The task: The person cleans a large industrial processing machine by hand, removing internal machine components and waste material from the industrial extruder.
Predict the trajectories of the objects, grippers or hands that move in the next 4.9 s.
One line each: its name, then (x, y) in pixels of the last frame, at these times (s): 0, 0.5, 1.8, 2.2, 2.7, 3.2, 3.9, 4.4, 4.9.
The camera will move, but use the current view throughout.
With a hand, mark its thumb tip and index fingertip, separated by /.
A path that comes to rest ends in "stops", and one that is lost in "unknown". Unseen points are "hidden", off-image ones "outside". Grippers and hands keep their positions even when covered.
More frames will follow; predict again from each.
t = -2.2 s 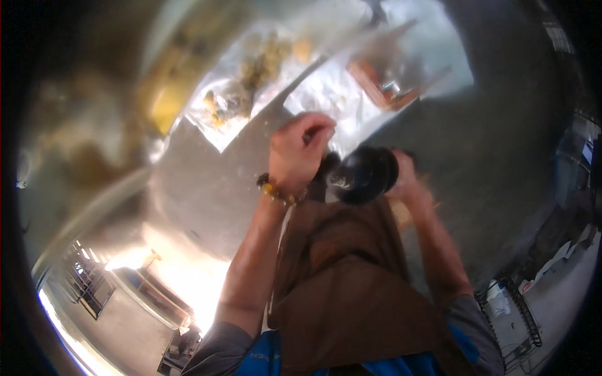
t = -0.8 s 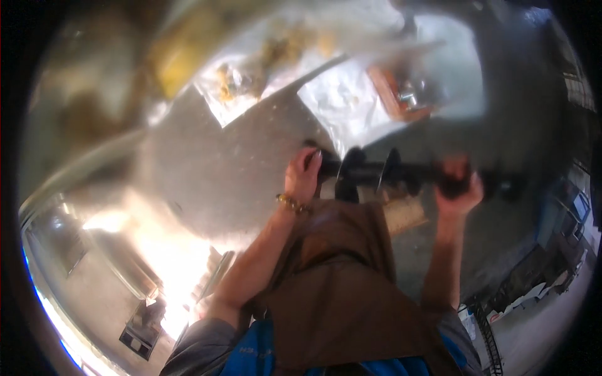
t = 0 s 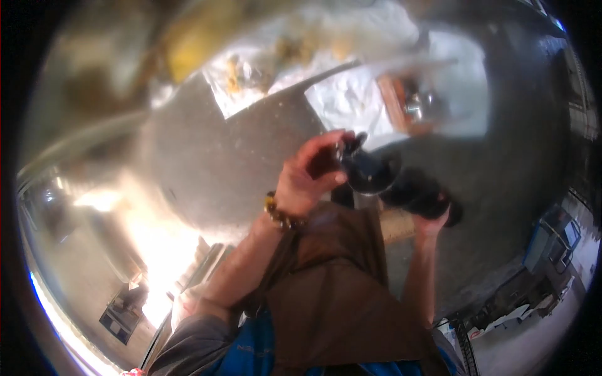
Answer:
black spiral auger screw: (395, 185) (387, 185) (422, 206) (426, 215) (444, 230) (429, 227) (441, 244) (437, 236) (428, 216)
left hand: (349, 177)/(342, 139) (351, 175)/(343, 149) (358, 152)/(359, 135) (372, 135)/(370, 126) (427, 139)/(421, 139) (388, 90)/(373, 91) (417, 163)/(419, 156) (384, 148)/(391, 127) (379, 153)/(378, 154)
right hand: (446, 195)/(440, 192) (439, 199)/(435, 196) (456, 219)/(450, 219) (451, 224)/(446, 224) (457, 241)/(454, 242) (455, 249)/(452, 250) (454, 253)/(450, 252) (458, 250)/(455, 251) (458, 241)/(455, 240)

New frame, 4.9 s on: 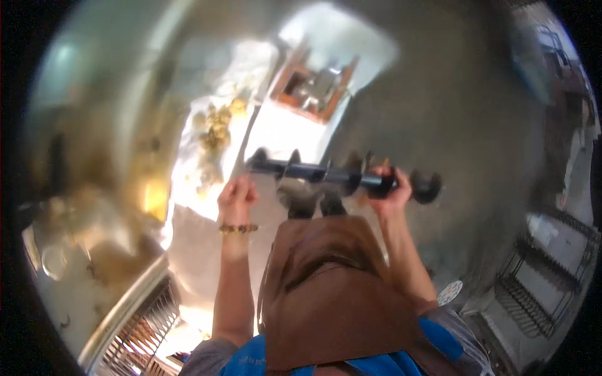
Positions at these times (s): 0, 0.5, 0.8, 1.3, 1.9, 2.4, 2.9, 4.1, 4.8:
black spiral auger screw: (343, 177) (352, 175) (329, 178) (338, 173) (323, 170) (322, 162) (316, 147) (317, 154) (330, 161)
left hand: (243, 180)/(247, 180) (274, 186)/(264, 165) (271, 192)/(274, 174) (275, 197)/(271, 182) (298, 180)/(286, 162) (257, 160)/(257, 155) (306, 168)/(292, 172) (262, 181)/(265, 174) (270, 169)/(270, 161)
right hand: (398, 168)/(392, 171) (391, 162)/(385, 163) (376, 156)/(371, 157) (356, 156)/(346, 150) (325, 157)/(319, 156) (312, 155)/(312, 148) (306, 136)/(310, 133) (343, 128)/(348, 128) (366, 137)/(367, 136)

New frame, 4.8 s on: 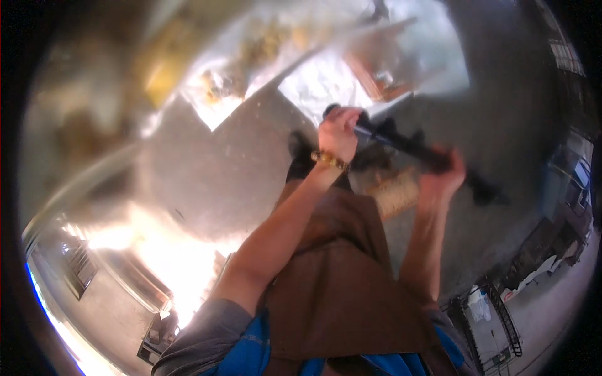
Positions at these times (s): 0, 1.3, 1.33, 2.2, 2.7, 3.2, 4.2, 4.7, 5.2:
black spiral auger screw: (414, 150) (404, 116) (399, 111) (363, 74) (372, 88) (366, 71) (375, 53) (386, 43) (376, 39)
left hand: (349, 117)/(356, 110) (283, 114)/(283, 109) (279, 110)/(279, 105) (318, 48)/(315, 39) (326, 38)/(326, 31) (307, 34)/(301, 22) (332, 63)/(332, 53) (324, 69)/(326, 70) (314, 81)/(318, 68)
right hand: (452, 152)/(451, 150) (413, 110)/(410, 106) (406, 105)/(403, 101) (351, 72)/(353, 75) (368, 87)/(369, 95) (361, 71)/(362, 73) (403, 38)/(402, 43) (379, 16)/(374, 19) (375, 14)/(372, 19)

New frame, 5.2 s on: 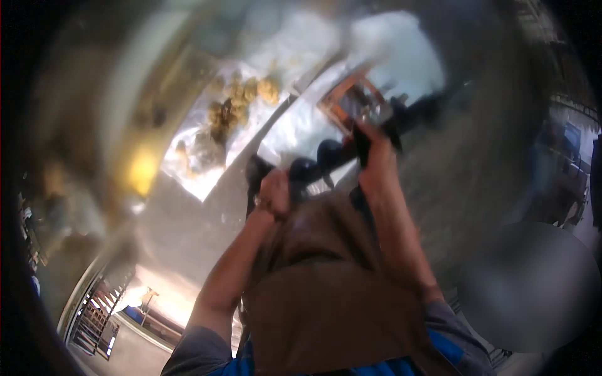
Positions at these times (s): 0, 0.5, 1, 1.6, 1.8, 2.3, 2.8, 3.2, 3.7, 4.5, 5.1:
black spiral auger screw: (362, 143) (368, 163) (364, 172) (380, 161) (403, 150) (393, 180) (356, 198) (338, 192) (379, 152) (371, 157) (368, 176)
left hand: (301, 196)/(302, 179) (296, 215)/(301, 185) (321, 195)/(325, 157) (335, 185)/(329, 137) (409, 191)/(393, 127) (375, 151)/(380, 139) (339, 222)/(345, 188) (287, 160)/(294, 153) (294, 198)/(298, 191) (288, 164)/(278, 152) (302, 182)/(301, 154)
right hand: (361, 120)/(357, 123) (361, 153)/(352, 158) (359, 148)/(349, 146) (348, 164)/(349, 159) (349, 164)/(351, 156) (349, 169)/(355, 151) (347, 198)/(351, 174) (347, 205)/(348, 181) (354, 160)/(360, 146) (427, 140)/(420, 137) (416, 166)/(412, 162)

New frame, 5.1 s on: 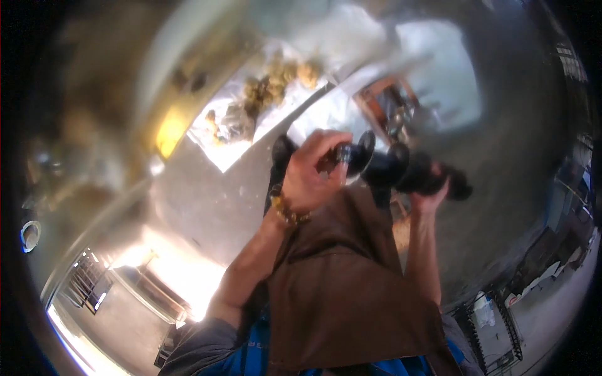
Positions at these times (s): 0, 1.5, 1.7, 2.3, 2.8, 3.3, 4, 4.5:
black spiral auger screw: (400, 169) (383, 188) (380, 193) (377, 197) (394, 205) (393, 192) (398, 182) (357, 103)
left hand: (343, 162)/(348, 136) (329, 182)/(338, 160) (329, 181)/(337, 164) (330, 185)/(329, 172) (342, 190)/(341, 182) (322, 158)/(325, 145) (325, 164)/(324, 163) (308, 181)/(307, 171)
right hand: (442, 170)/(439, 166) (441, 179)/(437, 172) (443, 182)/(438, 175) (452, 187)/(446, 177) (458, 190)/(450, 179) (447, 185)/(438, 175) (423, 172)/(416, 174) (359, 97)/(359, 97)

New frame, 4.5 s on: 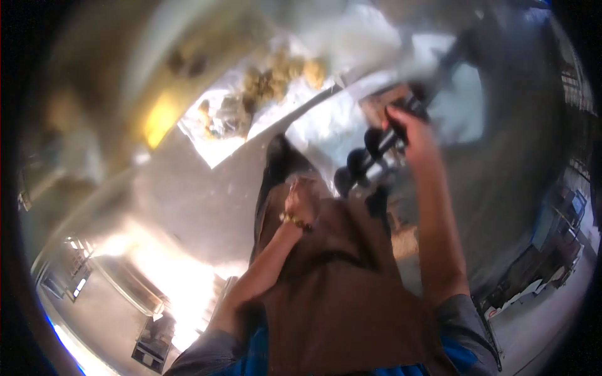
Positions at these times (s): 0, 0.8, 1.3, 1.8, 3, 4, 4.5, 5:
black spiral auger screw: (403, 122) (339, 65) (342, 68) (343, 67) (327, 77) (327, 77) (327, 77) hidden
left hand: (314, 193)/(313, 181) (306, 152)/(306, 138) (312, 144)/(311, 135) (318, 146)/(318, 139) (335, 177)/(327, 144) (114, 228)/(103, 218) (108, 223)/(104, 214) (105, 216)/(100, 205)
right hand: (391, 111)/(390, 110) (331, 60)/(336, 61) (334, 63)/(338, 65) (336, 63)/(344, 65) (375, 165)/(378, 155) unknown

